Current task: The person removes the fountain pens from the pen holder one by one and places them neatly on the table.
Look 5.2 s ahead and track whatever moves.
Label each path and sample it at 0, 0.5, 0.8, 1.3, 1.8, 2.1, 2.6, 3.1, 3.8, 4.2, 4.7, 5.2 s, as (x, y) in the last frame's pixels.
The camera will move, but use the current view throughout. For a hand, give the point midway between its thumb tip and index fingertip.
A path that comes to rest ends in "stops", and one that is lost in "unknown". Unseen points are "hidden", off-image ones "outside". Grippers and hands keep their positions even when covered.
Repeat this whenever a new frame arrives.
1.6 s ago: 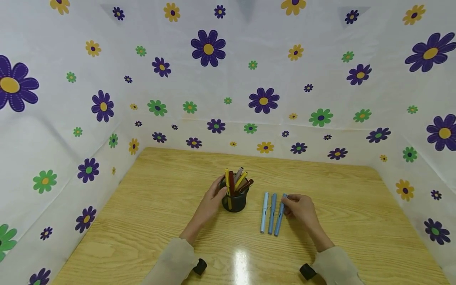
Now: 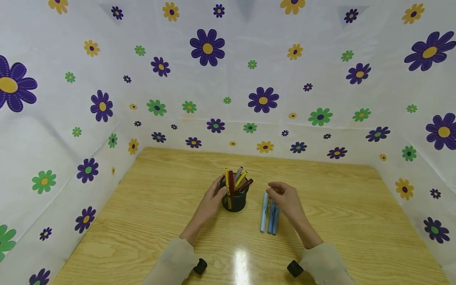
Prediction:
dark red fountain pen: (242, 188) (242, 188) (242, 188) (241, 189) (243, 187) (247, 184) (260, 178) (281, 177) (312, 187) (319, 196) (311, 204) (304, 209)
right hand: (267, 185) (251, 183) (245, 183) (245, 183) (247, 180) (253, 176) (269, 170) (292, 170) (320, 179) (325, 187) (315, 191) (307, 193)

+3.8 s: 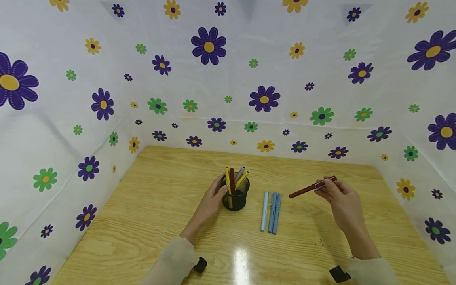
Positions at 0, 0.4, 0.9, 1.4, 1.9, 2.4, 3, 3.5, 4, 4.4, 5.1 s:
dark red fountain pen: (313, 187) (320, 195) (311, 204) (304, 209) (299, 211) (292, 215) (289, 216) (287, 217) (284, 218) (281, 219) (281, 219)
right hand: (321, 179) (326, 187) (316, 191) (308, 193) (302, 196) (295, 197) (291, 196) (290, 197) (288, 198) (288, 197) (283, 189)

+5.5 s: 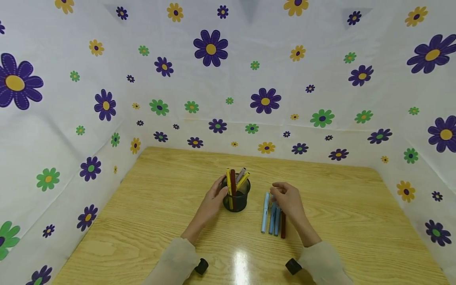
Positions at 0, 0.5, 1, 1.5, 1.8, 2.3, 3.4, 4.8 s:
yellow fountain pen: (242, 182) (242, 182) (242, 182) (241, 183) (245, 182) (254, 178) (284, 177) (327, 196)
right hand: (272, 185) (255, 178) (244, 176) (245, 176) (250, 174) (263, 170) (295, 170) (333, 182)

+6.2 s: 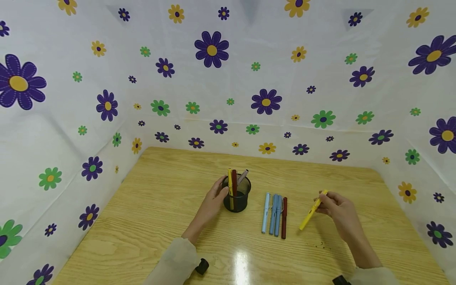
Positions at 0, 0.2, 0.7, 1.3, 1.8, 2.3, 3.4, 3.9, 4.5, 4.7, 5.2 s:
yellow fountain pen: (313, 210) (309, 212) (301, 214) (292, 216) (283, 221) stops
right hand: (317, 191) (313, 193) (305, 197) (297, 199) (294, 200) (293, 201) (282, 185) (266, 177) (247, 173) (244, 174) (241, 176)

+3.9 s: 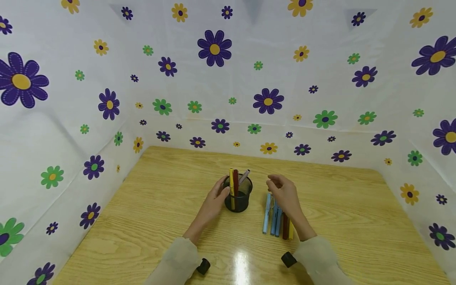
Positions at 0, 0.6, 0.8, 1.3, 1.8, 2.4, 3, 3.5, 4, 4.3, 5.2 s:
pale lilac fountain pen: (243, 179) (243, 179) (243, 178) (242, 179) (247, 178) (256, 177) (269, 176) (288, 178) (305, 188) (313, 191) (316, 203)
right hand: (267, 177) (249, 173) (245, 174) (243, 175) (251, 172) (263, 169) (278, 169) (296, 170) (313, 174) (318, 178) (319, 185)

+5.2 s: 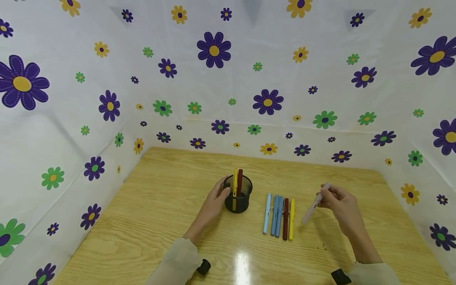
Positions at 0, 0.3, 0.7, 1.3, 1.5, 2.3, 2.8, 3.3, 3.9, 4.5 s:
pale lilac fountain pen: (316, 203) (315, 206) (311, 212) (306, 217) (305, 219) (300, 220) stops
right hand: (319, 186) (317, 188) (312, 194) (307, 200) (306, 200) (302, 201) (301, 201) (300, 196) (284, 182) (260, 173)

